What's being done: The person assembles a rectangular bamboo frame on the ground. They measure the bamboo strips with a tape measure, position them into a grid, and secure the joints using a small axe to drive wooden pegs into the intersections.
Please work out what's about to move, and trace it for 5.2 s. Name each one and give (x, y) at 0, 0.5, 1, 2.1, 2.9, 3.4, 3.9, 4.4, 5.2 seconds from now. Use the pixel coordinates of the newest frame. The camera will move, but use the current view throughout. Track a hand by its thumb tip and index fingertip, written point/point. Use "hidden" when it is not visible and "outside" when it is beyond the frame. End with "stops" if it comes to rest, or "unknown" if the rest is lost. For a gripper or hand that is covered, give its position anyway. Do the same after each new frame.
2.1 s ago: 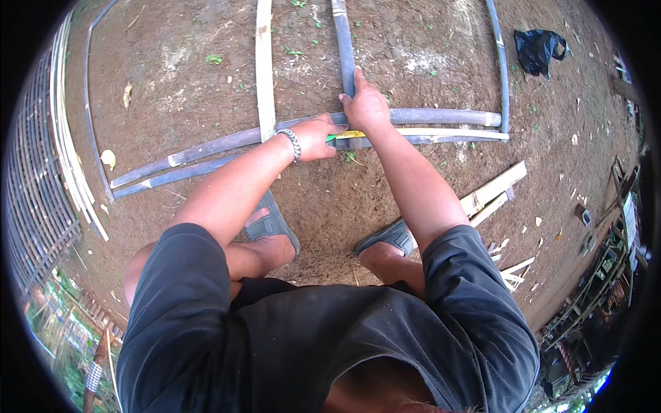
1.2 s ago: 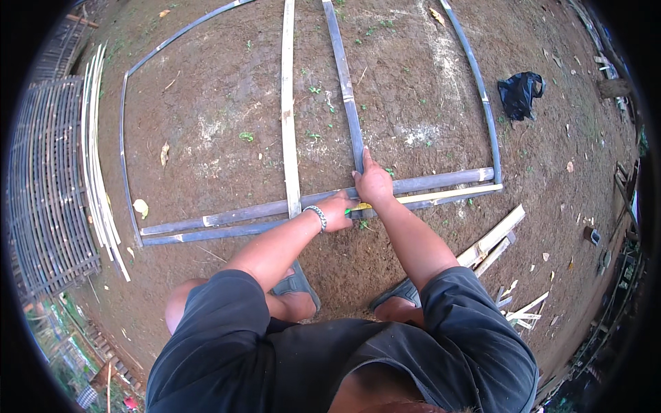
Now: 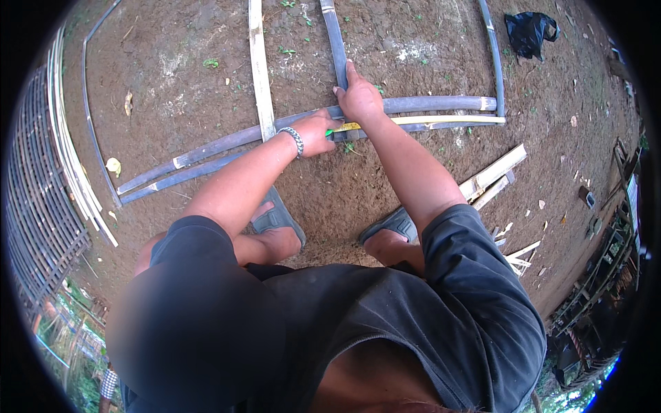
green and black tape measure: (327, 134) (328, 135) (328, 136) (329, 136) (329, 136) (328, 136) (341, 183) (340, 195) (334, 207)
dark bamboo strip: (333, 26) (333, 24) (332, 24) hidden hidden (328, 17) (326, 11) (327, 17) (324, 3)
left hand: (330, 145)/(338, 124) (331, 146)/(341, 123) (330, 146)/(340, 124) (330, 146)/(340, 124) (330, 146)/(341, 124) (331, 147)/(340, 127) (341, 195)/(348, 178) (337, 204)/(353, 173) (340, 115)/(345, 102)

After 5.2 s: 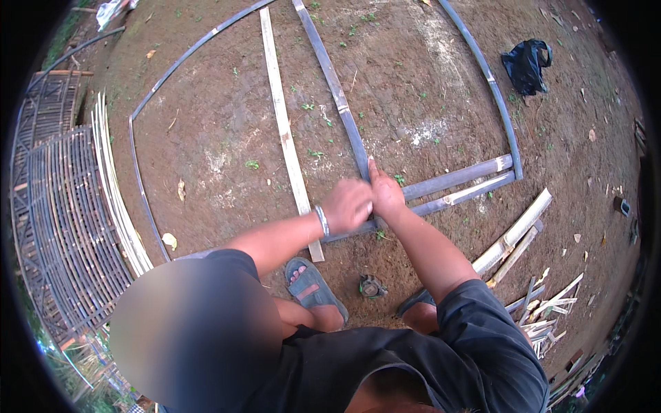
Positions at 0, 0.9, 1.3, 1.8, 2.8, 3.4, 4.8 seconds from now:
left hand: (367, 209)/(370, 197) (362, 181)/(372, 131) unknown
right hand: (362, 188)/(373, 160) (398, 220)/(407, 213) (372, 221)/(375, 231) (371, 219)/(374, 228) (377, 222)/(383, 230) (376, 225)/(383, 232) (528, 65)/(535, 71)

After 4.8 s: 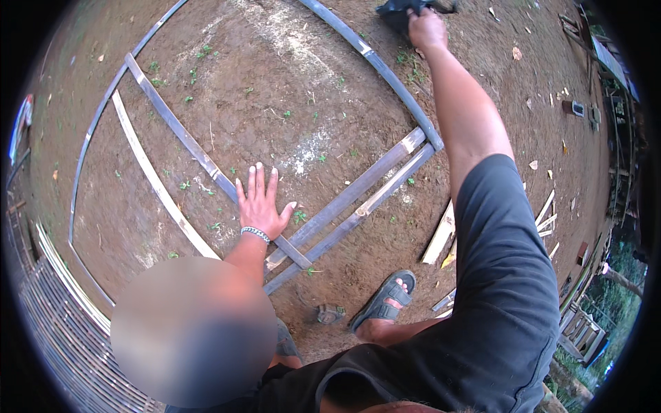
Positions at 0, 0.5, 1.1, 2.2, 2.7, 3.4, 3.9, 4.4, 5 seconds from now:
black plastic bag: (405, 14) (373, 57) (344, 74) (345, 127) stops
small axe with wooden handle: (466, 237) (466, 237) (466, 237) (466, 237) (466, 237) (466, 237) (467, 220) (431, 260) (393, 264)
small thin nail: hidden hidden hidden (389, 113) (322, 275) (454, 217) (455, 213) hidden hidden
right hand: (411, 9)/(422, 12) (356, 46)/(367, 44) (353, 76)/(353, 74) (384, 118)/(392, 117) (320, 279)/(324, 276) (452, 220)/(453, 220) (454, 214)/(455, 215) (408, 273)/(408, 273) (365, 280)/(369, 279)

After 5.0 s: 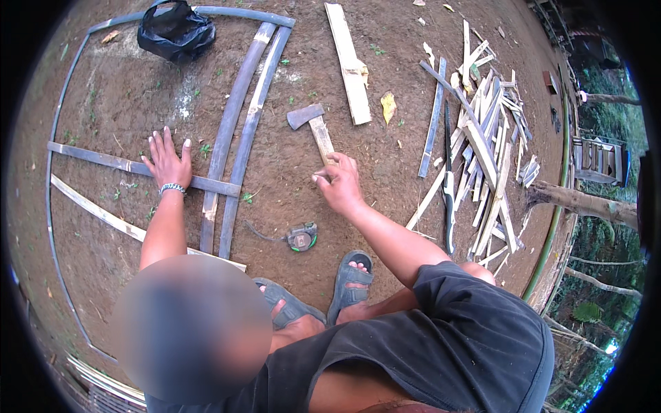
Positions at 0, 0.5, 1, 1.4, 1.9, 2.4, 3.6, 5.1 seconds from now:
small axe with wooden handle: (320, 137) (325, 149) (325, 149) (325, 149) (325, 149) (325, 149) (323, 141) (279, 191)
small thin nail: hidden hidden (264, 219) (214, 187) (234, 189) (238, 187) stops
spare thin nails: hidden hidden (271, 218) (275, 194) (270, 196) (272, 196) hidden hidden
left hand: (185, 142)/(164, 127) (190, 167)/(175, 149) (259, 221)/(260, 217) (217, 187)/(216, 185) (235, 192)/(233, 187) (238, 190)/(237, 188) stops
right hand: (315, 180)/(320, 177) (276, 202)/(280, 196) (266, 225)/(266, 218) (273, 203)/(272, 192) (269, 207)/(268, 198) (271, 205)/(270, 197) (332, 181)/(336, 163) (305, 212)/(292, 192)

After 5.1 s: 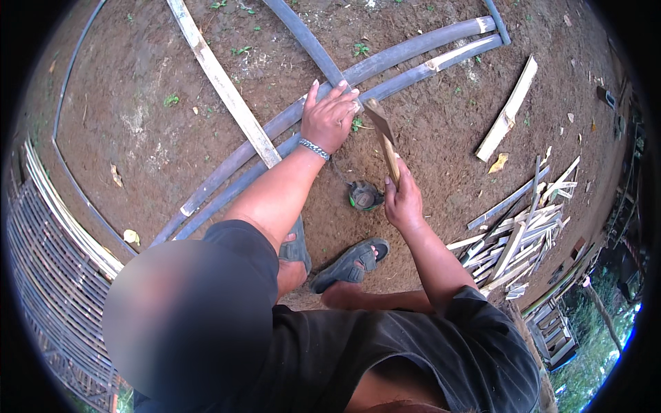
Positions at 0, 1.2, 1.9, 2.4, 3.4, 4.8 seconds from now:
small axe with wooden handle: (387, 145) (389, 148) (395, 74) (393, 71) (401, 124) (396, 142)
left hand: (351, 109)/(352, 107) (352, 109)/(353, 110) (349, 107)/(353, 106) (342, 82)/(346, 70) (350, 95)/(357, 52) (351, 94)/(360, 51)
right hand: (386, 178)/(393, 154) (388, 181)/(396, 156) (360, 106)/(395, 87) (359, 107)/(393, 87) (397, 160)/(409, 133) (399, 175)/(403, 151)

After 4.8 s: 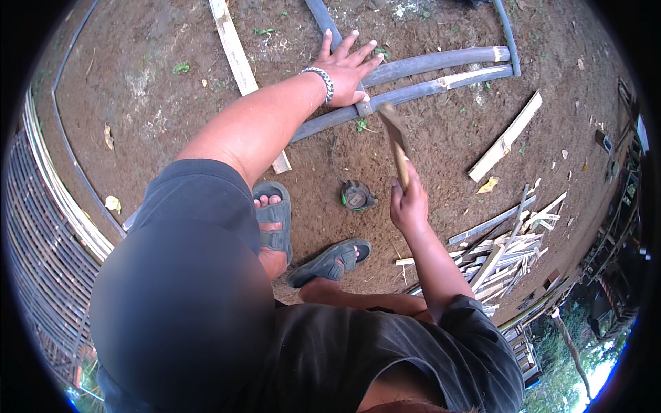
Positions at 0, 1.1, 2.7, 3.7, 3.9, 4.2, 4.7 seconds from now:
small axe with wooden handle: (398, 150) (412, 99) (395, 128) (388, 119) (390, 104) (401, 98) (401, 127)
small thin nail: hidden hidden hidden hidden hidden (335, 109) (353, 104)
left hand: (361, 95)/(378, 56) (336, 97)/(338, 86) (333, 98)/(337, 94) (326, 100)/(331, 95) (320, 98)/(323, 91) (334, 113)/(339, 107) (351, 106)/(350, 102)
right hand: (393, 181)/(401, 159) (374, 128)/(407, 116) (363, 162)/(392, 144) (360, 158)/(386, 139) (364, 141)/(387, 125) (373, 132)/(395, 119) (376, 162)/(399, 148)

